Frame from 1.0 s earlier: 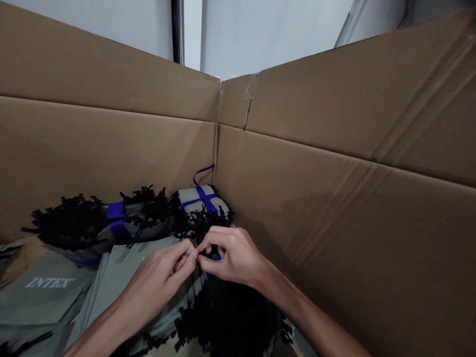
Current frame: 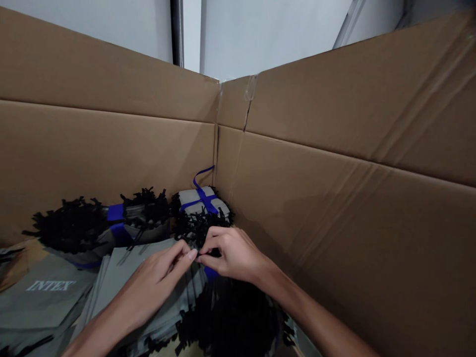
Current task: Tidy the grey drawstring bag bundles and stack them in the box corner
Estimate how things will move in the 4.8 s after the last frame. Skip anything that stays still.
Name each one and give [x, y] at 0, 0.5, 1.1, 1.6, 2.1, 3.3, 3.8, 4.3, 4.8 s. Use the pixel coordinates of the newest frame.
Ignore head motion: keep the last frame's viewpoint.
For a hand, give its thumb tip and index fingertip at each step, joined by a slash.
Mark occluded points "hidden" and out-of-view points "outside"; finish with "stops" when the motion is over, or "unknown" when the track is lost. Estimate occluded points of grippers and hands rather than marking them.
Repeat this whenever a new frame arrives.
grey drawstring bag bundle tied with blue ribbon: [231, 291] [230, 291] [232, 294] [232, 292] [232, 289] [253, 271] [255, 274] stops
left hand: [194, 254]/[184, 273] [191, 252]/[182, 271] [193, 257]/[186, 271] [197, 251]/[188, 263] [200, 314]/[212, 281] [227, 272]/[236, 256] unknown
right hand: [199, 260]/[198, 258] [200, 258]/[203, 260] [202, 260]/[205, 264] [205, 256]/[208, 261] [211, 243]/[206, 238] [274, 240]/[260, 232] [290, 255]/[264, 244] [325, 273]/[281, 254] [298, 294]/[274, 269]

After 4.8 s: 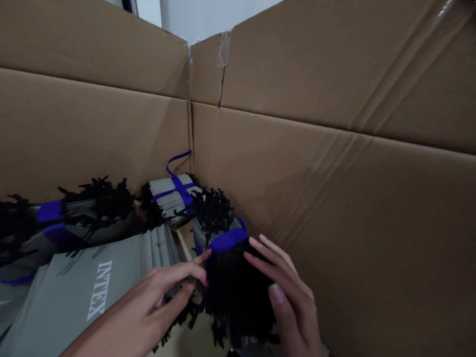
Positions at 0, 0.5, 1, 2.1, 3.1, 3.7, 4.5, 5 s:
grey drawstring bag bundle tied with blue ribbon: [231, 263] [225, 252] [215, 252] [222, 255] [215, 254] [214, 253] [218, 261] [234, 261]
right hand: [271, 284]/[248, 259] [263, 261]/[246, 244] [235, 266]/[228, 253] [249, 237]/[238, 233] [215, 221]/[210, 218] [216, 220]/[211, 219] [243, 304]/[241, 255] [231, 292]/[273, 259]

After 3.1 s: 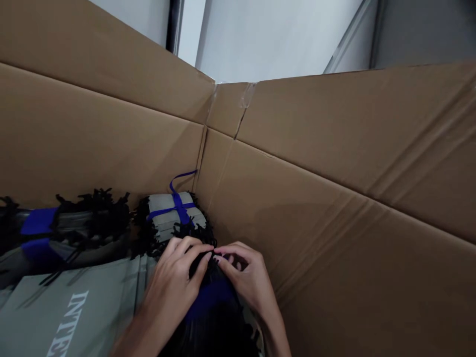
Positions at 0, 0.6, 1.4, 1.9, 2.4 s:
grey drawstring bag bundle tied with blue ribbon: [212, 301] [211, 301] [217, 315] [230, 311] [241, 300]
left hand: [208, 252]/[213, 250] [207, 252]/[211, 251] [204, 251]/[211, 249] [231, 246]/[232, 239] [242, 247]/[242, 236]
right hand: [217, 258]/[212, 252] [218, 257]/[212, 254] outside/[243, 310] [221, 354]/[272, 312] outside/[272, 330]

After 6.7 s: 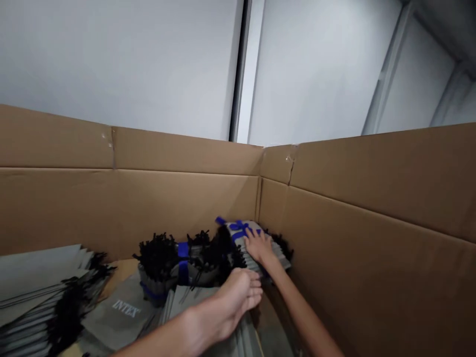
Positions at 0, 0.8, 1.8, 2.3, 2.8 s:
grey drawstring bag bundle tied with blue ribbon: [249, 244] [253, 249] [246, 239] [251, 243] [259, 240]
right hand: [244, 225]/[248, 220] [270, 272]/[269, 254] [248, 237]/[251, 236] [255, 249]/[251, 241] [235, 256]/[226, 253]

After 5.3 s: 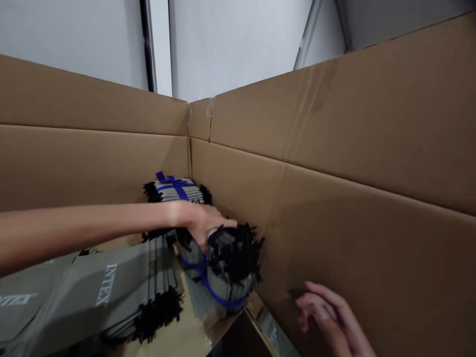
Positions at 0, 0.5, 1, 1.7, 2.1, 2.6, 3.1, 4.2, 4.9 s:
grey drawstring bag bundle tied with blue ribbon: [219, 260] [215, 261] [206, 253] [202, 258] [200, 259] [195, 259] [200, 258] [191, 261] [192, 257]
left hand: [201, 251]/[236, 231] [200, 269]/[241, 238] [205, 274]/[190, 280] [212, 257]/[205, 267] [210, 241]/[211, 257] [218, 263]/[223, 263] [223, 261]/[228, 273] [218, 254]/[226, 269] [215, 258]/[226, 273]

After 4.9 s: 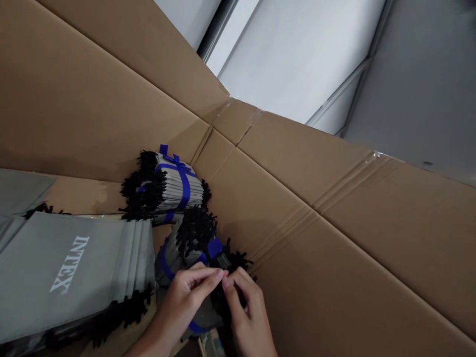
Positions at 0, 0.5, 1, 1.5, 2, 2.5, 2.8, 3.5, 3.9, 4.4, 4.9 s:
grey drawstring bag bundle tied with blue ribbon: [201, 263] [203, 261] [204, 259] [209, 260] [212, 260] [213, 260] [213, 260] [216, 255] stops
left hand: [224, 271]/[225, 288] [225, 280]/[232, 285] [228, 276]/[229, 283] [227, 280]/[226, 287] [224, 276]/[224, 283] [224, 275]/[224, 278] [224, 276]/[214, 274] [222, 276]/[223, 276] [218, 278]/[233, 274] [214, 274]/[225, 273] [213, 272]/[219, 274]
right hand: [227, 281]/[221, 297] [230, 272]/[238, 296] [227, 284]/[229, 277] [221, 293]/[228, 283] [225, 283]/[229, 278] [231, 279]/[228, 277] [228, 282]/[226, 280] [230, 285]/[228, 278] [232, 285]/[229, 276] [230, 281]/[230, 278] [228, 285]/[229, 281]

